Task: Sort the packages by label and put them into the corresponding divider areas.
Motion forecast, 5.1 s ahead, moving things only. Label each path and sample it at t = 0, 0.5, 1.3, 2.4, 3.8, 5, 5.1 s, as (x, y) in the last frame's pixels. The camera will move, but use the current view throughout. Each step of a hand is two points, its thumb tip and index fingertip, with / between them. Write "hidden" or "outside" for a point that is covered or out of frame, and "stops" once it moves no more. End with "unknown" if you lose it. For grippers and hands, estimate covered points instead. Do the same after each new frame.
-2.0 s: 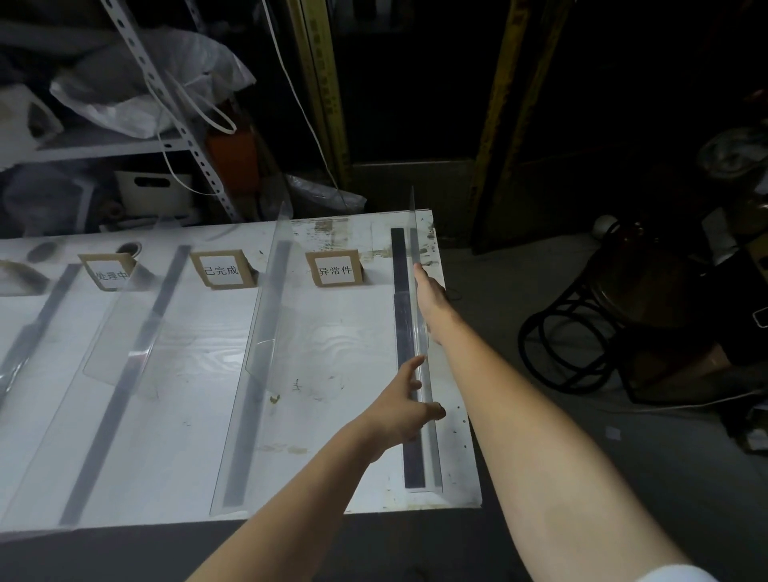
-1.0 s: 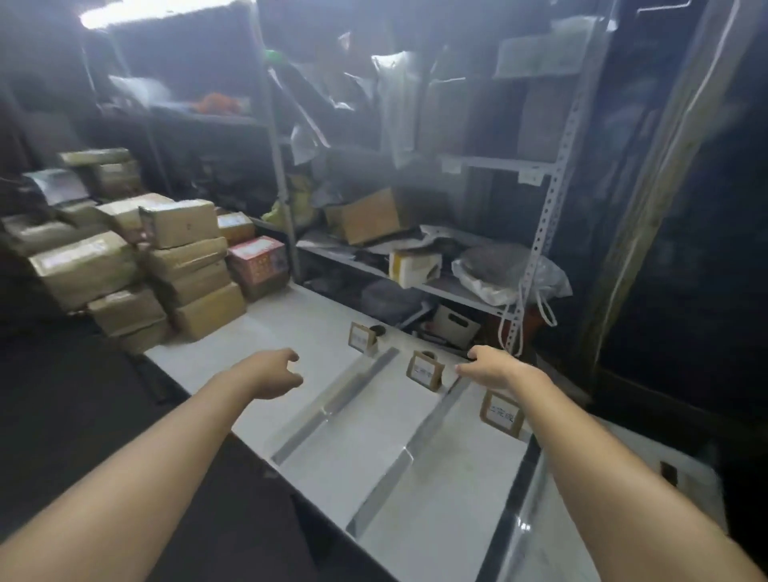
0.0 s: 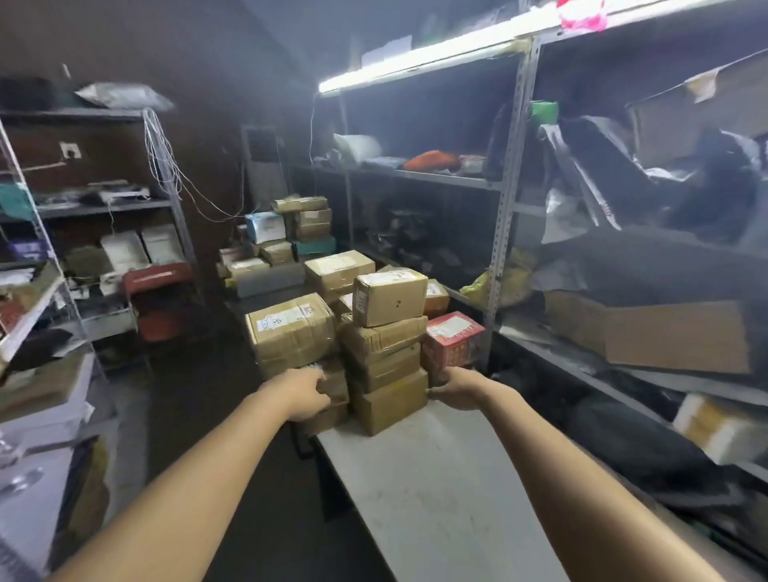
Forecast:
small narrow cardboard box labeled 待处理: (390, 296) (390, 296) (384, 292) (450, 322) (579, 543) (592, 537) (592, 537)
left hand: (329, 394)/(326, 373) (329, 326)/(327, 320) (369, 269)/(372, 274) (438, 303)/(446, 301) (565, 526)/(573, 508) (519, 422)/(522, 417) (481, 387)/(482, 382)
right hand: (425, 394)/(431, 385) (394, 335)/(398, 332) (395, 275)/(408, 289) (450, 312)/(469, 310) (591, 541)/(611, 541) (595, 475)/(608, 487) (574, 443)/(589, 455)

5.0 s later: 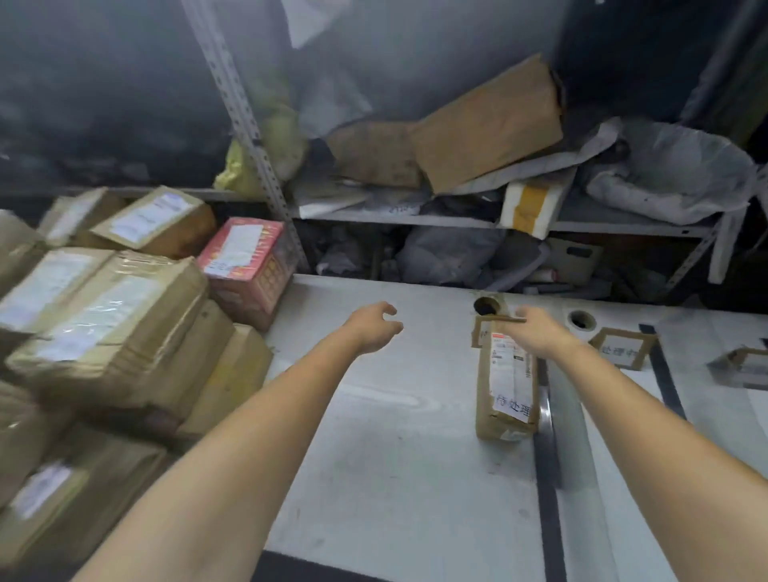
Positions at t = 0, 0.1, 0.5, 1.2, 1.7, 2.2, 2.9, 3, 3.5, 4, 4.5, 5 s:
worn taped cardboard box labeled 处理中: (110, 322) (110, 322) (110, 322) (113, 320) (133, 324) (140, 319) (346, 339) (398, 354) (668, 431) (749, 431) (668, 417) (625, 430)
left hand: (401, 325)/(395, 313) (338, 318)/(331, 305) (59, 322)/(60, 306) (25, 322)/(43, 312) (51, 317)/(56, 306) (48, 316)/(59, 299) (269, 343)/(287, 300) (334, 362)/(343, 309) (688, 468)/(644, 382) outside/(733, 376) (710, 429)/(665, 367) (668, 443)/(622, 389)
right hand: (494, 326)/(505, 327) (466, 308)/(477, 308) (236, 294)/(256, 282) (93, 316)/(160, 279) (103, 320)/(153, 287) (110, 314)/(166, 278) (320, 348)/(387, 298) (385, 369)/(459, 319) outside outside (752, 429)/outside (716, 445)/(712, 394)

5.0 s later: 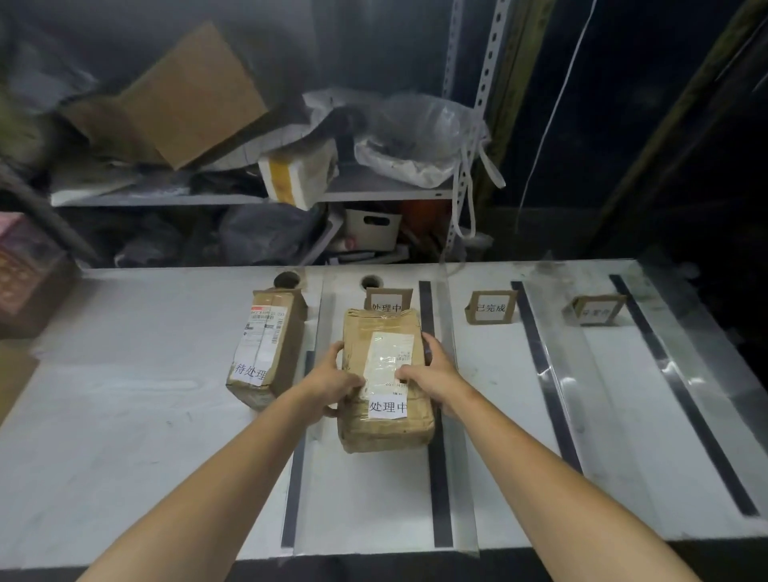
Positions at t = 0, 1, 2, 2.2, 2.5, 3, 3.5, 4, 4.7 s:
worn taped cardboard box labeled 处理中: (385, 379) (384, 361) (376, 353) stops
left hand: (365, 385)/(347, 344) (363, 362)/(350, 330) (295, 323)/(292, 315) (160, 353)/(150, 329) outside outside outside outside outside
right hand: (401, 380)/(418, 337) (392, 360)/(416, 325) (382, 302)/(394, 296) (321, 295)/(331, 277) (110, 320)/(128, 286) outside outside outside outside

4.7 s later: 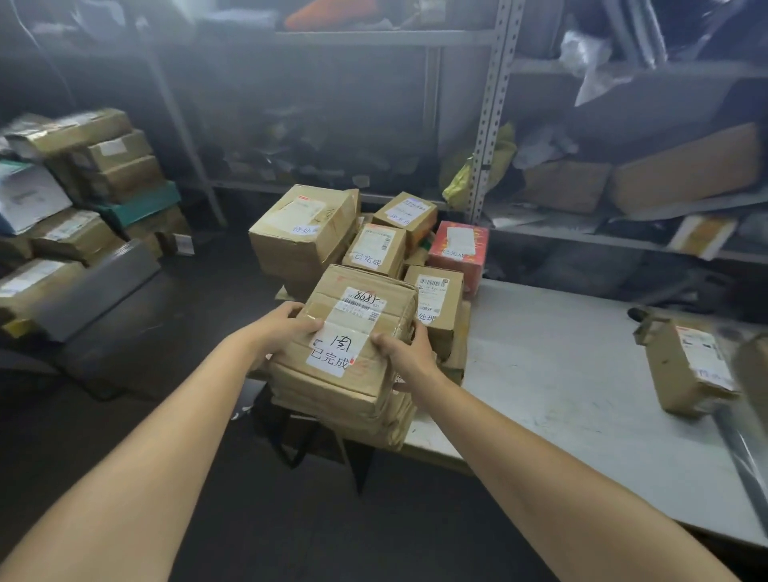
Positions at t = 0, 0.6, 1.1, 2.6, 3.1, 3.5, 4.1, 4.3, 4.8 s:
large cardboard box labeled 已完成: (344, 338) (545, 313) outside outside outside outside outside outside outside
left hand: (323, 321)/(309, 312) (534, 295)/(503, 270) outside outside outside outside outside outside outside
right hand: (372, 334)/(411, 317) (593, 304)/(627, 288) outside outside outside outside outside outside outside

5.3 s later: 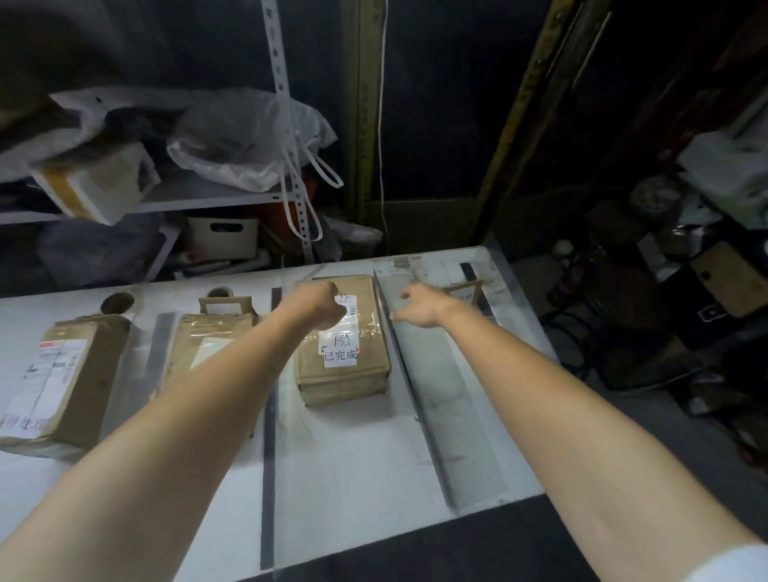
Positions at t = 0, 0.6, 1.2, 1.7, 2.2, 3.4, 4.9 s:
transparent plastic divider with black strip: (442, 390) (442, 390) (427, 384) (425, 384) (415, 387) (401, 389) (411, 409)
left hand: (341, 305)/(334, 288) (411, 339)/(402, 334) (423, 396)/(414, 376) (416, 403)/(407, 366) (402, 407)/(391, 369) (434, 415)/(417, 380) (223, 400)/(198, 386)
right hand: (391, 313)/(403, 295) (458, 347)/(459, 329) (446, 354)/(448, 340) (435, 344)/(441, 335) (441, 332)/(445, 329) (403, 314)/(398, 308) (329, 297)/(331, 282)

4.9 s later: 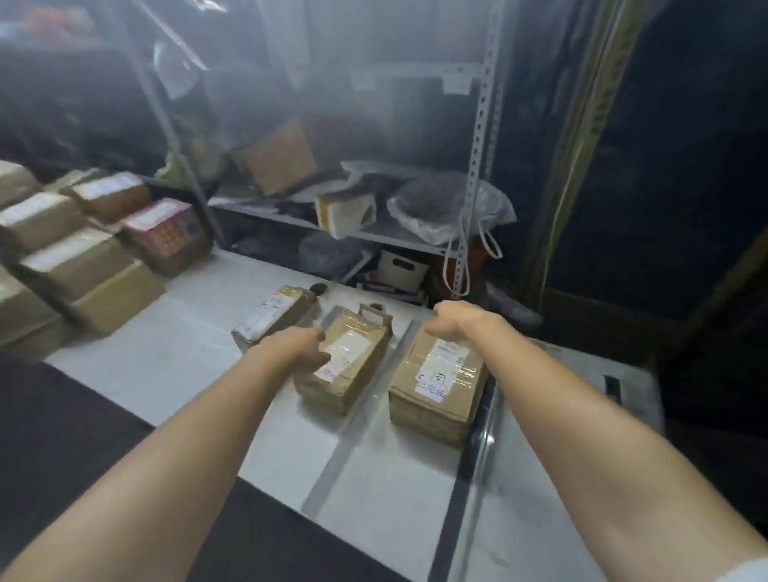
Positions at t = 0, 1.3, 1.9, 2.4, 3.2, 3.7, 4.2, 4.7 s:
flat creased cardboard box labeled 处理中: (18, 318) (18, 318) (25, 311) (24, 320) (32, 254) (180, 279) (276, 313) (338, 328)
left hand: (329, 353)/(323, 341) outside outside outside outside (79, 259)/(98, 239) (195, 281)/(217, 264) (274, 298)/(285, 280)
right hand: (428, 325)/(439, 318) outside outside/(4, 274) outside outside (123, 273)/(140, 259) (225, 303)/(239, 290) (313, 315)/(336, 305)

